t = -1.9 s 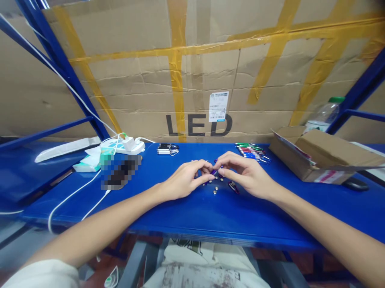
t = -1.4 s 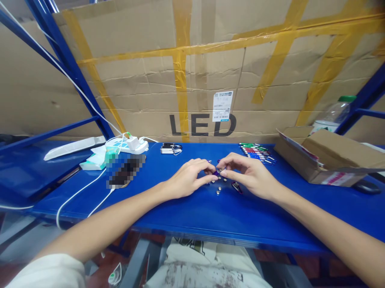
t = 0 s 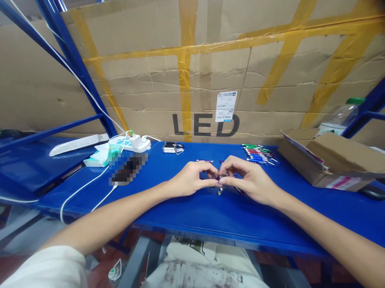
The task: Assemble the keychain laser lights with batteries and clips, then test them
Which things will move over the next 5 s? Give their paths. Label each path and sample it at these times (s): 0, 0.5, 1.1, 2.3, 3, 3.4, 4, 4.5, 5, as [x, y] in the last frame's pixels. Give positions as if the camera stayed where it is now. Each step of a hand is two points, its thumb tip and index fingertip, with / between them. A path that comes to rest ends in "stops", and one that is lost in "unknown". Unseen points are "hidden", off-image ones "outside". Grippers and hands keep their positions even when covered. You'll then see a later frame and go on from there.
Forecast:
purple laser light tube: [217, 178] [203, 167] [203, 165] [203, 160] [215, 173] [209, 168] [209, 170] [209, 169] [211, 171]
left hand: [222, 184]/[219, 180] [215, 168]/[214, 164] [215, 167]/[212, 163] [214, 162]/[211, 161] [220, 178]/[221, 175] [216, 174]/[217, 170] [216, 174]/[219, 170] [216, 174]/[219, 170] [218, 177]/[219, 173]
right hand: [219, 179]/[221, 177] [220, 186]/[219, 186] [223, 173]/[223, 176] [232, 156]/[232, 154] [222, 174]/[223, 173] [222, 176]/[225, 177] [221, 187]/[222, 191] [221, 184]/[225, 187] [225, 168]/[224, 171]

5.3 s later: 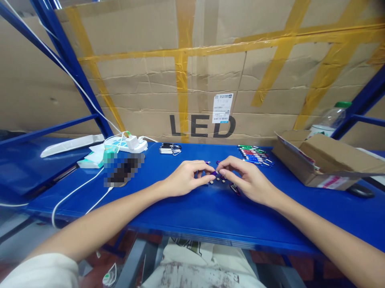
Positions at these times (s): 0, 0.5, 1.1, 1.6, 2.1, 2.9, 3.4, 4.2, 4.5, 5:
purple laser light tube: [211, 173] [211, 173] [205, 166] [206, 167] [211, 174] [211, 173] [210, 175] [209, 176] [210, 176] [209, 181]
left hand: [215, 178]/[216, 175] [216, 178]/[217, 177] [213, 167]/[214, 160] [213, 172]/[213, 164] [215, 177]/[215, 175] [214, 175]/[216, 174] [214, 177]/[214, 175] [214, 178]/[213, 176] [213, 178]/[212, 175] [215, 184]/[213, 181]
right hand: [221, 171]/[218, 172] [220, 173]/[217, 174] [227, 173]/[228, 176] [224, 169]/[225, 173] [222, 172]/[219, 171] [224, 172]/[220, 171] [220, 173]/[221, 174] [220, 174]/[222, 175] [216, 173]/[220, 173] [217, 178]/[223, 183]

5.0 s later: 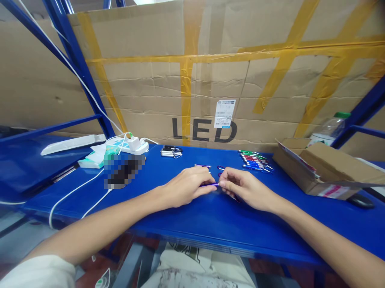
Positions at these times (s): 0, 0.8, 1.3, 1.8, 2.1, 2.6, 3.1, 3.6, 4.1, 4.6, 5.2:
purple laser light tube: hidden [207, 172] [204, 171] [210, 173] [208, 171] [204, 166] [204, 167] [203, 172] [197, 174] stops
purple laser light tube: [203, 166] [203, 166] [203, 166] [203, 166] [203, 166] [203, 166] [203, 166] [203, 166] [203, 166] [205, 162] [206, 159]
left hand: [216, 189]/[214, 186] [211, 184]/[212, 182] [203, 173]/[203, 172] [211, 176]/[213, 173] [209, 171]/[213, 173] [207, 160]/[207, 171] [207, 162]/[203, 172] [204, 171]/[204, 170] [202, 162]/[204, 161] [202, 162]/[204, 162] [206, 157]/[208, 158]
right hand: [218, 183]/[224, 188] [227, 165]/[229, 171] [217, 181]/[219, 186] [219, 172]/[222, 179] [216, 168]/[218, 174] [213, 165]/[211, 167] [219, 166]/[218, 171] [225, 173]/[229, 177] [222, 168]/[225, 170] [213, 161]/[212, 163] [212, 156]/[214, 162]

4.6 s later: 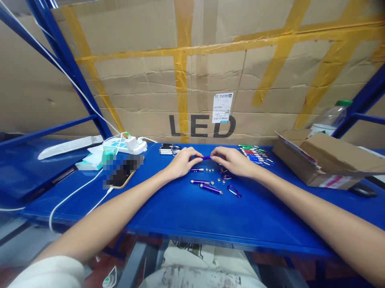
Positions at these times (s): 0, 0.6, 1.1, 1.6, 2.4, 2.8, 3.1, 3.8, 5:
purple laser light tube: [205, 158] [205, 155] [200, 158] [197, 160] [196, 162] stops
left hand: [201, 159]/[203, 158] [205, 153]/[207, 154] [205, 156]/[204, 161] [203, 161]/[204, 160] [198, 160]/[197, 158] [215, 196]/[215, 190] [215, 199]/[213, 195] [215, 187]/[221, 183] [214, 198]/[216, 192]
right hand: [213, 157]/[211, 159] [211, 152]/[214, 158] [216, 154]/[219, 160] [220, 161]/[225, 166] [221, 156]/[229, 161] [226, 159]/[234, 164] [224, 163]/[234, 168] [224, 162]/[234, 168] [226, 160]/[233, 166]

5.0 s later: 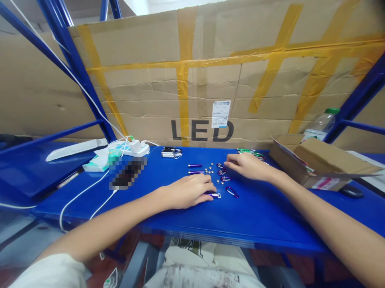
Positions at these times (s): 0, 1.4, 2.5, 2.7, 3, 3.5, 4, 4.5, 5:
purple laser light tube: [210, 194] [201, 186] [205, 186] [203, 181] [203, 177] stops
purple carabiner clip: [232, 192] [232, 192] [229, 182] [226, 178] [225, 177] [223, 178] [225, 172] stops
left hand: [213, 198]/[216, 193] [206, 189]/[208, 186] [208, 189]/[210, 185] [205, 182]/[208, 179] [204, 179]/[207, 175] stops
right hand: [225, 163]/[232, 169] [219, 179]/[219, 180] [228, 183]/[234, 186] [227, 181]/[231, 181] [227, 183]/[221, 179] [227, 185]/[219, 185] [226, 165]/[222, 172] [224, 175]/[226, 182] [226, 178]/[229, 181]

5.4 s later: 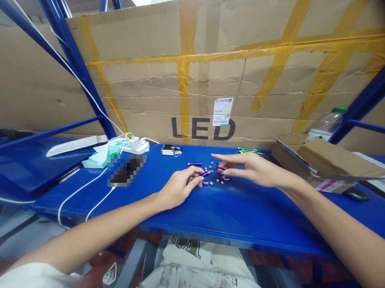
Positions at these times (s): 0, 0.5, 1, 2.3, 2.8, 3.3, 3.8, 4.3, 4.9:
purple laser light tube: [202, 175] [202, 177] [201, 178] [201, 178] [205, 198] stops
purple laser light tube: [204, 183] [204, 183] [204, 183] [204, 183] [204, 183] [202, 183] [200, 175] stops
purple carabiner clip: [221, 169] [215, 169] [211, 172] [215, 175] [224, 205] stops
purple carabiner clip: [226, 178] [226, 178] [226, 178] [226, 178] [226, 178] [221, 179] [218, 178] [214, 177] [210, 172]
left hand: [203, 177]/[205, 174] [205, 180]/[205, 175] [206, 180]/[207, 175] [204, 181]/[203, 175] [211, 203]/[208, 199] [202, 184]/[203, 179] [202, 177]/[203, 173] [201, 180]/[202, 177] [205, 179]/[204, 175]
right hand: [224, 173]/[212, 164] [218, 172]/[207, 168] [213, 173]/[202, 170] [218, 180]/[208, 173] [228, 195]/[236, 201] [219, 181]/[219, 181] [211, 184]/[211, 186] [211, 180]/[212, 182] [210, 174]/[208, 176]

